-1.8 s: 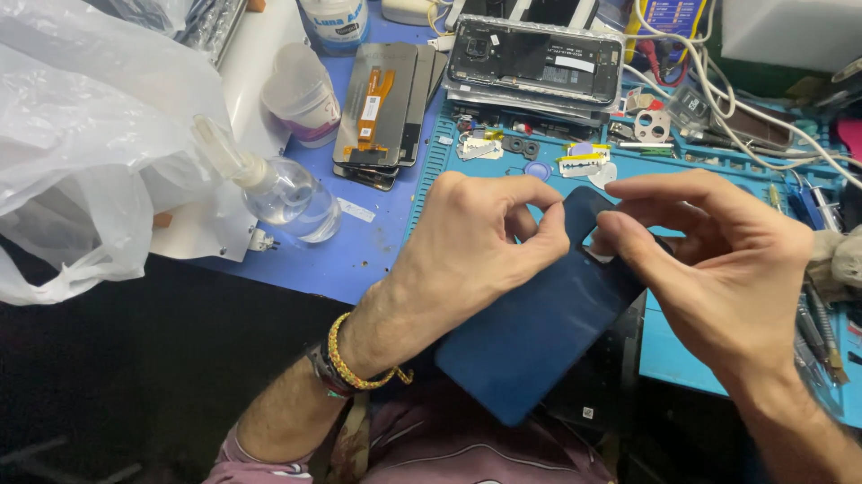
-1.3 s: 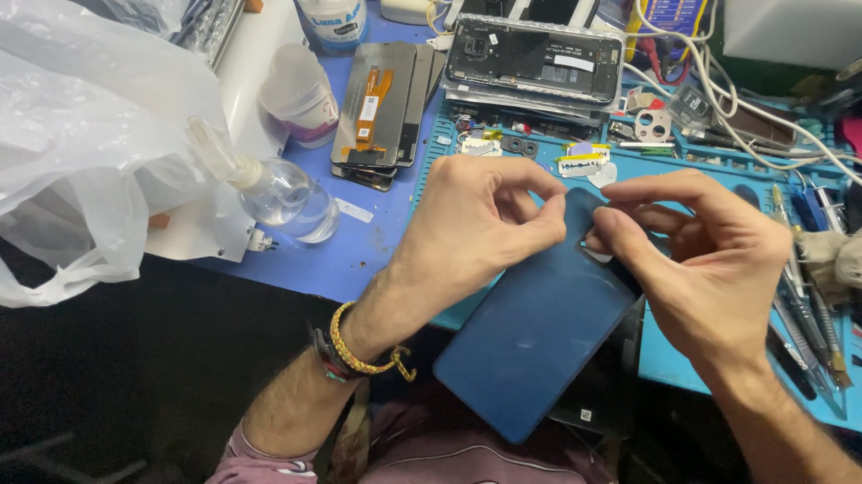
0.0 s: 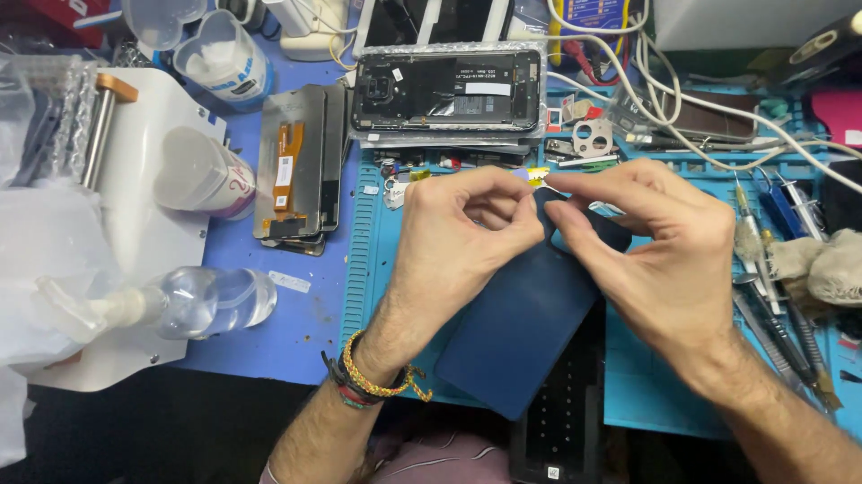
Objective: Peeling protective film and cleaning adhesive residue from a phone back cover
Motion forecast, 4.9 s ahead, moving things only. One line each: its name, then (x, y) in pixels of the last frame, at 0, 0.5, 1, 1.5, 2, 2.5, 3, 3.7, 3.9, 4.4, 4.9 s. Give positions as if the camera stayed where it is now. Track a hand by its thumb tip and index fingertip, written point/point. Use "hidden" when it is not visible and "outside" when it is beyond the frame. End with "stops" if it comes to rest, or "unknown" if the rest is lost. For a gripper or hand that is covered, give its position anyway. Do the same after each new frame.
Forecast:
dark gray phone back cover: (531, 307) (535, 297) (546, 293) (557, 298) (575, 286) (558, 278) (540, 279) (520, 280) (519, 280) (529, 256) (495, 257)
blue protective film: (531, 309) (535, 300) (546, 297) (557, 302) (575, 290) (547, 298) (526, 314) (520, 304) (508, 305) (524, 258) (489, 259)
left hand: (529, 209)/(536, 215) (529, 206)/(535, 206) (535, 212)/(542, 198) (537, 224)/(554, 191) (541, 248)/(567, 240) (508, 245)/(535, 214) (503, 270)/(486, 196) (483, 268)/(497, 259) (484, 261)/(494, 254) (484, 264)/(456, 203) (450, 228)/(440, 223)
right hand: (554, 203)/(555, 172) (564, 193)/(566, 198) (569, 190)/(574, 197) (578, 179)/(589, 183) (605, 169)/(608, 173) (576, 235)/(576, 248) (579, 270)/(580, 285) (608, 229)/(583, 218) (544, 282)/(536, 246) (559, 207)/(564, 213) (533, 242)/(516, 240)

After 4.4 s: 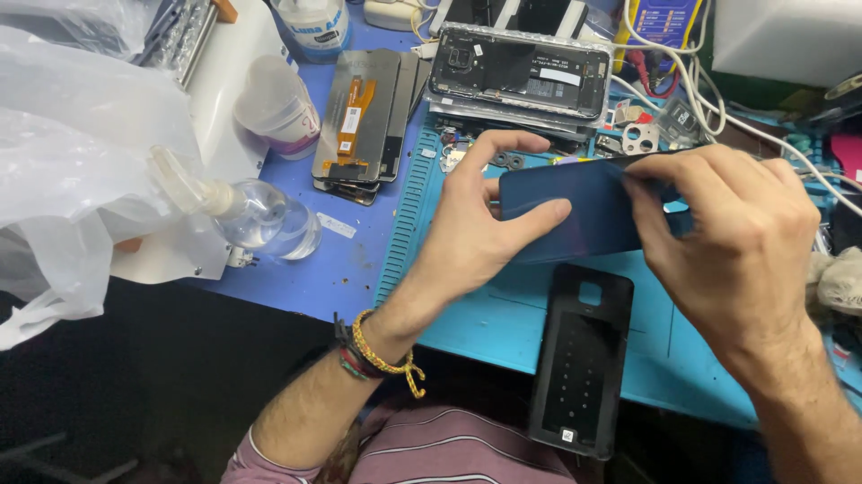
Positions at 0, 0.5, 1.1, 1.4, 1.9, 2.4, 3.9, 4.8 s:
dark gray phone back cover: (603, 208) (575, 203) (578, 225) (576, 228) (574, 227) (584, 256) (591, 242) (604, 243)
blue protective film: (598, 210) (569, 205) (575, 228) (569, 233) (565, 234) (582, 261) (577, 253) (600, 247)
left hand: (565, 207)/(547, 151) (538, 172)/(528, 168) (545, 170)/(553, 179) (547, 175)/(550, 183) (547, 165)/(560, 169) (555, 177)/(579, 189) (563, 183)/(578, 180) (564, 176)/(590, 163)
right hand: (634, 171)/(641, 174) (612, 195)/(599, 189) (594, 178)/(597, 182) (596, 184)/(593, 196) (590, 192)/(599, 208) (580, 184)/(577, 177) (593, 190)/(591, 197) (608, 175)/(623, 154)

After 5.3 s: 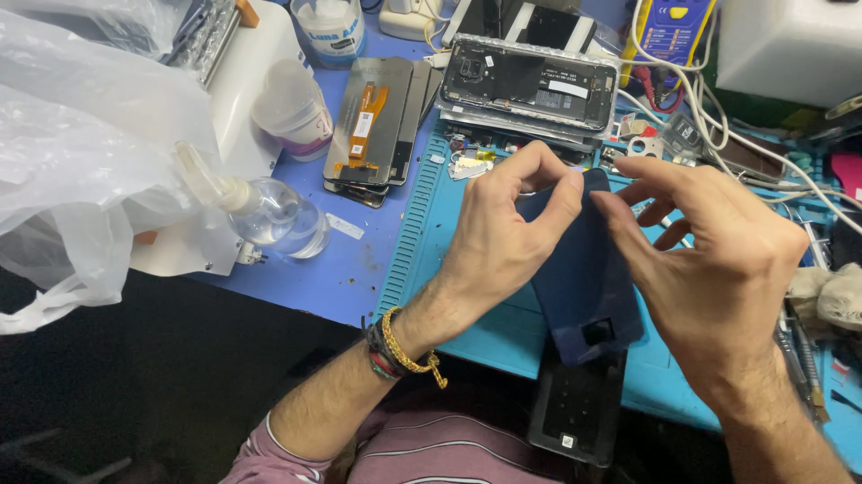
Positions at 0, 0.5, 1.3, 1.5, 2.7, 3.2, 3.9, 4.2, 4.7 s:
dark gray phone back cover: (576, 266) (567, 267) (608, 234) (614, 229) (580, 273) (561, 262) (543, 257) (546, 260) (552, 257)
blue protective film: (576, 269) (567, 270) (608, 236) (614, 231) (577, 274) (549, 265) (535, 265) (540, 266) (542, 265)
left hand: (577, 176)/(562, 201) (584, 175)/(559, 203) (568, 197)/(603, 158) (577, 206)/(607, 138) (558, 178)/(587, 151) (562, 166)/(572, 168) (560, 163)/(553, 199) (555, 163)/(577, 175) (561, 161)/(576, 178)
right hand: (601, 187)/(619, 168) (591, 189)/(606, 176) (634, 161)/(645, 158) (649, 152)/(652, 158) (633, 158)/(628, 179) (609, 190)/(594, 192) (584, 194)/(612, 162) (576, 199)/(594, 206) (580, 201)/(585, 214)

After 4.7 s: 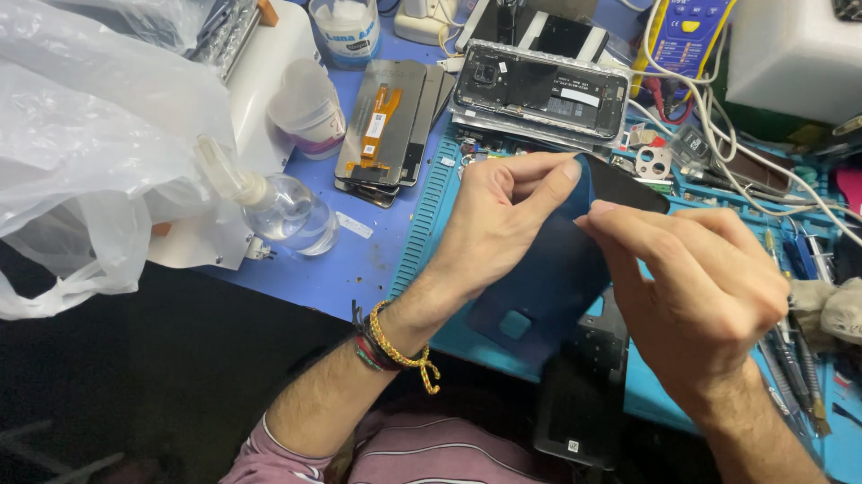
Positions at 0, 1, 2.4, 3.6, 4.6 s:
dark gray phone back cover: (563, 261) (587, 279) (590, 262) (605, 217) (606, 197)
blue protective film: (554, 269) (575, 287) (587, 265) (595, 230) (570, 231)
left hand: (575, 167)/(589, 184) (571, 181)/(597, 173) (585, 210)/(598, 179) (568, 200)/(592, 189) (543, 191)/(573, 154)
right hand: (594, 206)/(599, 220) (609, 203)/(587, 228) (630, 176)/(629, 171) (657, 160)/(664, 179) (598, 276)/(599, 290)

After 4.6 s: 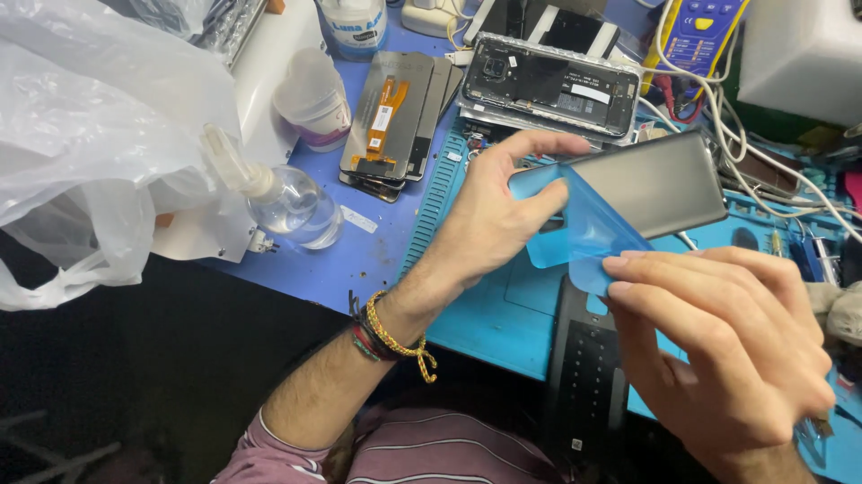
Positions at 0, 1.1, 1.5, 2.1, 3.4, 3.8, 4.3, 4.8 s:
dark gray phone back cover: (622, 195) (623, 214) (616, 211) (612, 205) (623, 202) (621, 207) (658, 194) (632, 204)
blue protective film: (590, 229) (623, 220) (599, 234) (589, 229) (588, 229) (609, 218) (639, 210) (578, 250)
left hand: (558, 187)/(589, 150) (596, 184)/(589, 184) (593, 179)/(589, 181) (566, 186)/(588, 149) (577, 189)/(602, 156) (577, 196)/(607, 160) (582, 184)/(592, 167) (580, 188)/(557, 206)
right hand: (618, 275)/(620, 289) (684, 190)/(738, 154) (625, 228)/(614, 240) (601, 244)/(598, 248) (615, 257)/(612, 249) (664, 199)/(666, 202) (708, 214)/(729, 210) (604, 352)/(622, 299)

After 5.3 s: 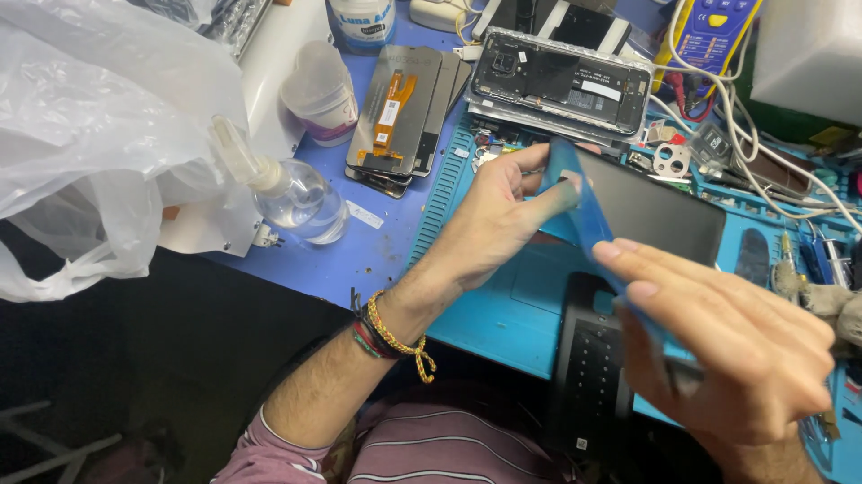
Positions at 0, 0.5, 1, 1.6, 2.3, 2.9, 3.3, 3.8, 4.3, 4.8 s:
dark gray phone back cover: (633, 215) (643, 214) (639, 221) (599, 237) (597, 251) (593, 262) (609, 295) (602, 284) (580, 217) (561, 211)
blue protective film: (597, 242) (662, 221) (675, 215) (636, 224) (611, 234) (597, 259) (619, 295) (606, 284) (583, 217) (565, 212)
left hand: (588, 183)/(585, 177) (578, 182)/(605, 180) (562, 175)/(586, 187) (535, 186)/(555, 184) (534, 200)/(562, 180) (543, 193)/(576, 163) (575, 195)/(570, 156) (574, 236)/(589, 203) (520, 195)/(611, 191) (521, 193)/(609, 228)
right hand: (631, 286)/(643, 278) (716, 241)/(756, 214) (650, 260)/(709, 175) (650, 286)/(631, 254) (597, 260)/(602, 245) (670, 233)/(686, 175) (612, 224)/(627, 186) (644, 217)/(674, 180) (663, 204)/(687, 163) (614, 310)/(596, 299)

